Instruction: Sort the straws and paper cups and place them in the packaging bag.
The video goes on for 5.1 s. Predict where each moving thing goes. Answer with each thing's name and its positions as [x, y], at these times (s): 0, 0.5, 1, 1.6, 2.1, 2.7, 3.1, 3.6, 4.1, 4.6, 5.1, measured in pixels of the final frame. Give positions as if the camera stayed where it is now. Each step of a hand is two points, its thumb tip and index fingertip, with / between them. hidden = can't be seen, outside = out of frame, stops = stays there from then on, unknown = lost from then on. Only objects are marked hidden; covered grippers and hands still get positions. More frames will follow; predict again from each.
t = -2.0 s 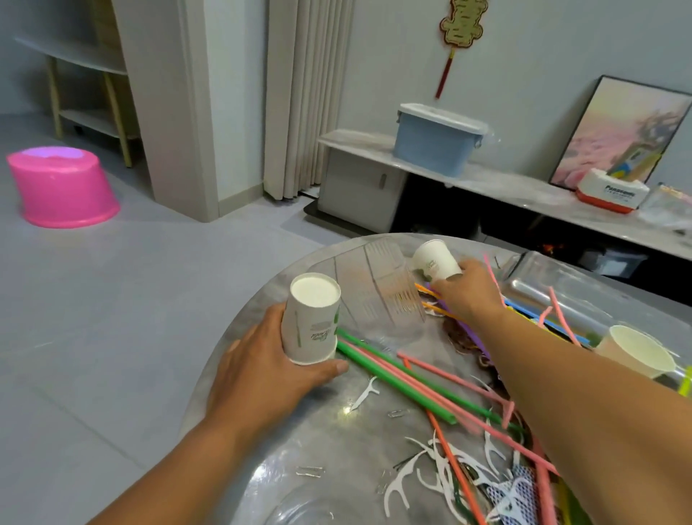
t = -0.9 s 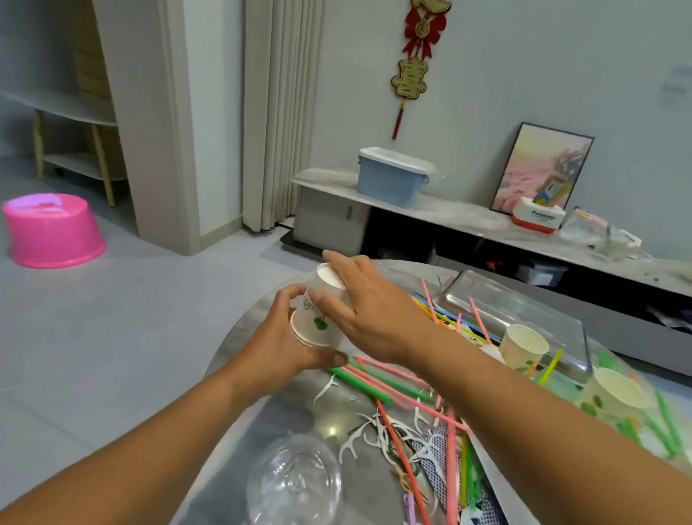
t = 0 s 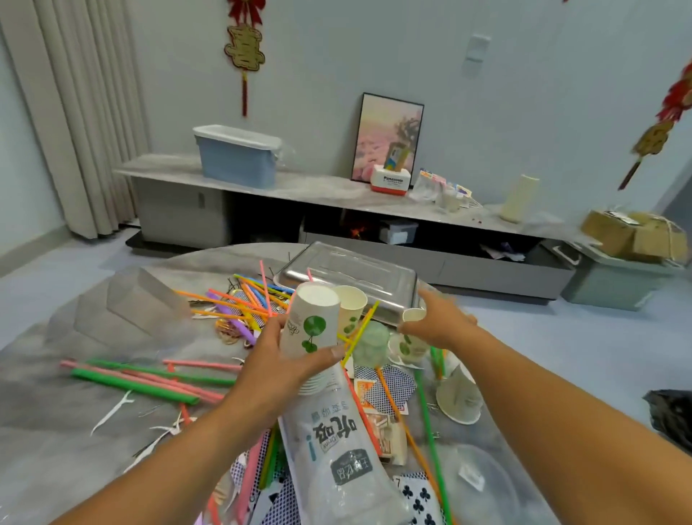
stack of white paper cups: [310, 338] [335, 332] [324, 331] [313, 337] [318, 330] [350, 341] [336, 332] [268, 314] [262, 318] [232, 307] [257, 332]
white paper cup with green leaves: [410, 338] [381, 239] [312, 273] [325, 286] [349, 290] hidden hidden hidden hidden hidden hidden
white paper cup with green leaves: [462, 394] [462, 394] [462, 394] [462, 394] [462, 394] [462, 394] [462, 379] [322, 235] [254, 291] hidden hidden
white paper cup with green leaves: [349, 310] [349, 310] [349, 310] [349, 310] [349, 310] [349, 310] [349, 310] [349, 310] [346, 300] [342, 290] [368, 268]
left hand: [344, 352]/[307, 317] [364, 342]/[330, 312] [350, 356]/[327, 313] [330, 361]/[317, 284] [340, 352]/[325, 282] [384, 354]/[348, 312] [368, 345]/[327, 309] [298, 333]/[263, 300] [303, 333]/[264, 280] [261, 312]/[226, 288] [287, 367]/[255, 315]
right hand: [398, 327]/[419, 293] [388, 221]/[398, 229] [334, 286]/[361, 243] [344, 318]/[356, 247] [329, 267]/[339, 227] [408, 321]/[409, 302] [460, 369]/[466, 342] [336, 220]/[347, 203] [248, 271]/[250, 251] [342, 283]/[349, 299] [354, 309]/[357, 293]

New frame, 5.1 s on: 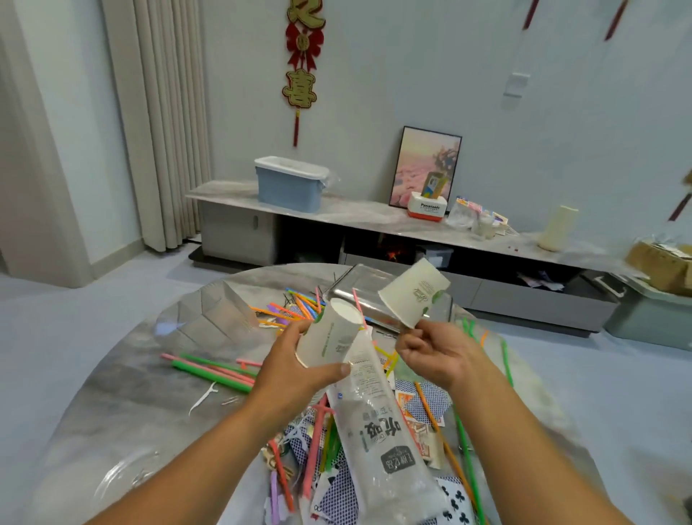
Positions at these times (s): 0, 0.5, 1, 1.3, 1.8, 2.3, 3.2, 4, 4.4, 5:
stack of white paper cups: [328, 340] [314, 398] [287, 375] [169, 330] [129, 392] stops
white paper cup with green leaves: [414, 292] [348, 349] [283, 358] hidden hidden hidden hidden hidden hidden hidden
white plastic straw packaging bag: [381, 431] [381, 431] [381, 431] [381, 431] [381, 431] [381, 431] [361, 400] outside outside outside
bundle of mostly pink, green and orange straws: [319, 438] [319, 438] [319, 438] [319, 438] [319, 438] [319, 438] [319, 438] [319, 438] [319, 438] [335, 400]
clear plastic jar: [130, 484] [130, 484] [130, 484] [130, 484] [130, 484] [152, 470] [163, 461] stops
left hand: [350, 370]/[325, 326] [356, 430]/[318, 370] [329, 405]/[291, 350] [202, 342]/[160, 318] [163, 405]/[123, 379] [164, 407]/[101, 387] [239, 431]/[205, 388] [303, 468]/[305, 424] [319, 466]/[316, 471] [336, 450]/[311, 439]
right hand: [402, 327]/[406, 314] [378, 360]/[366, 358] [301, 288]/[290, 281] [290, 355]/[294, 339] [242, 448]/[244, 424] [155, 500]/[176, 411] [357, 452]/[391, 379] outside/[315, 490] [453, 447]/[453, 431] [454, 427]/[457, 439]

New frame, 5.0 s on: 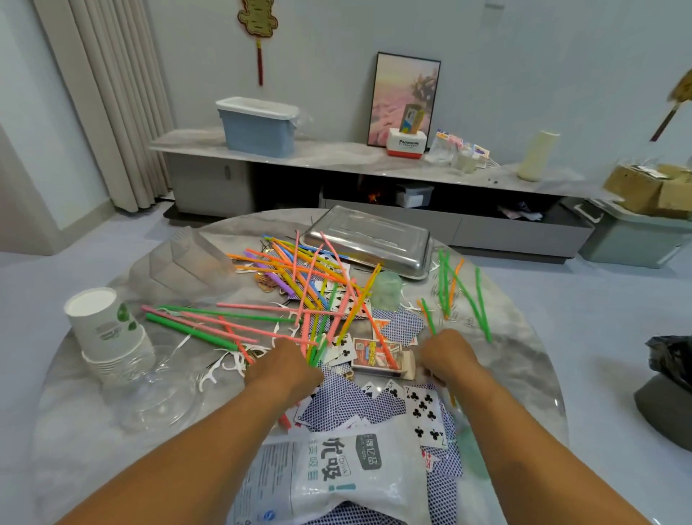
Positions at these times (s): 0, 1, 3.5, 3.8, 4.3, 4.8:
bundle of mostly pink, green and orange straws: [314, 330] [337, 313] [241, 331] [237, 332] [242, 328] [262, 326]
left hand: [315, 371]/[291, 364] [322, 335]/[337, 327] [242, 316]/[243, 322] [242, 314]/[246, 313] [267, 321]/[264, 319] [264, 326]/[255, 326]
right hand: [425, 343]/[427, 353] [334, 321]/[345, 326] [285, 313]/[286, 310] [267, 322]/[273, 308] [272, 308]/[278, 318] [312, 302]/[321, 277]

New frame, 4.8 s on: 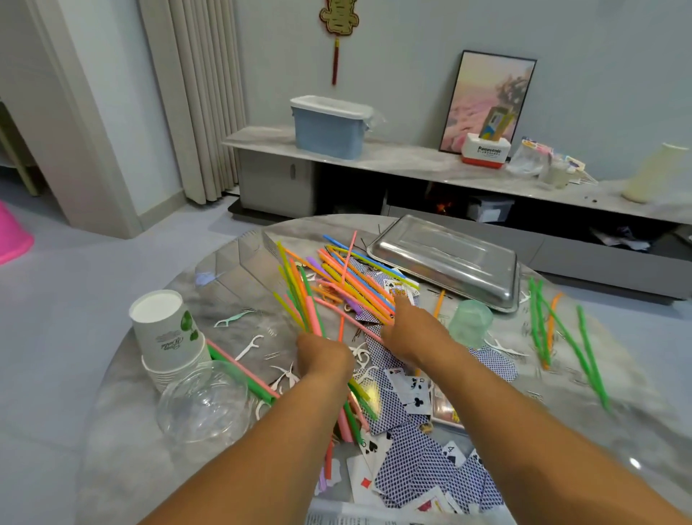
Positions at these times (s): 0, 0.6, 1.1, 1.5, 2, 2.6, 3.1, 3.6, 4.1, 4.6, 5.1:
white plastic straw packaging bag: [395, 515] [395, 515] [395, 515] [395, 515] [395, 515] [395, 515] [395, 515] [395, 515] [345, 515] [427, 397] [441, 391]
bundle of mostly pink, green and orange straws: [321, 344] [333, 337] [354, 335] [380, 326] [397, 251] [415, 256] [434, 312] [571, 276] outside outside outside
left hand: [327, 348]/[316, 344] [343, 336]/[333, 342] [375, 327]/[376, 334] [401, 305]/[403, 311] [430, 269]/[416, 267] [471, 270]/[443, 264] [433, 313]/[455, 333] [527, 460]/[478, 364] outside/[520, 484] outside/[493, 344] outside/[524, 377]
right hand: [384, 327]/[395, 297] [390, 325]/[390, 327] [370, 329]/[373, 350] [372, 270]/[380, 312] [444, 278]/[392, 306] [446, 318]/[390, 314] [388, 302]/[395, 313] [479, 283]/[489, 311] [628, 325]/[637, 356] [689, 296]/outside [565, 351]/[492, 349]

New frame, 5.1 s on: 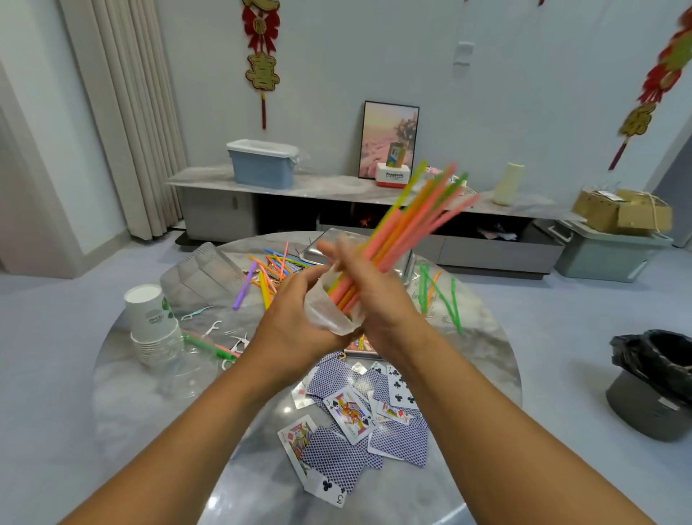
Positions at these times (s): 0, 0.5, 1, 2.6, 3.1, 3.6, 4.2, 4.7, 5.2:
white plastic straw packaging bag: [328, 306] [334, 304] [327, 305] [317, 413] stops
bundle of mostly pink, green and orange straws: [395, 236] [363, 291] hidden hidden hidden hidden hidden hidden hidden
bundle of mixed straws with purple, yellow and blue: [270, 275] [270, 275] [270, 275] [270, 275] [270, 275] [270, 275] [278, 275] [277, 286] [271, 293]
right hand: [328, 242]/[318, 254] [382, 220]/[388, 196] [326, 269]/[315, 264] unknown

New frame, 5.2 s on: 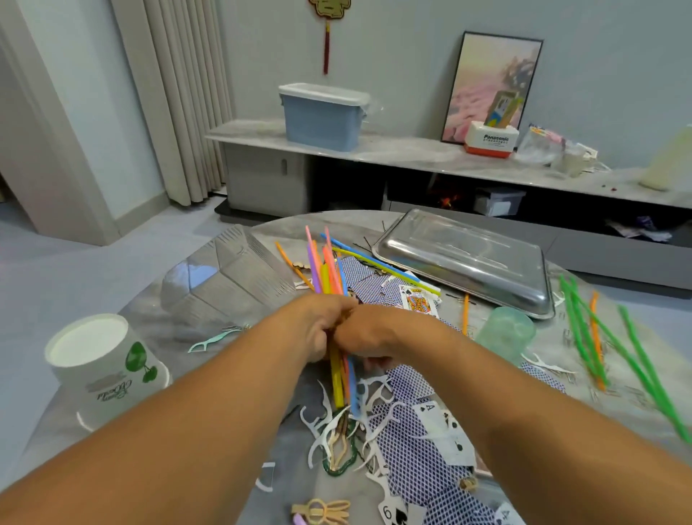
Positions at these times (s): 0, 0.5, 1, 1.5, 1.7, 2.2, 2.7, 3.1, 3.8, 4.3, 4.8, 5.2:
bundle of mixed straws with purple, yellow and blue: [333, 319] [320, 300] [298, 277] [304, 299] [331, 306] [349, 304] [376, 301] [423, 222] outside outside outside outside
left hand: [364, 307]/[370, 314] [334, 302]/[337, 296] [315, 264]/[318, 271] [323, 280]/[323, 290] [363, 275]/[359, 295] [374, 291]/[378, 300] [418, 281]/[408, 291] [491, 228]/[483, 217] outside outside outside outside
right hand: [342, 340]/[342, 354] [403, 272]/[393, 261] [382, 273]/[383, 261] [337, 302]/[337, 304] [351, 309]/[352, 319] [464, 346]/[466, 355] [424, 310]/[428, 320] [517, 279]/[483, 293] unknown

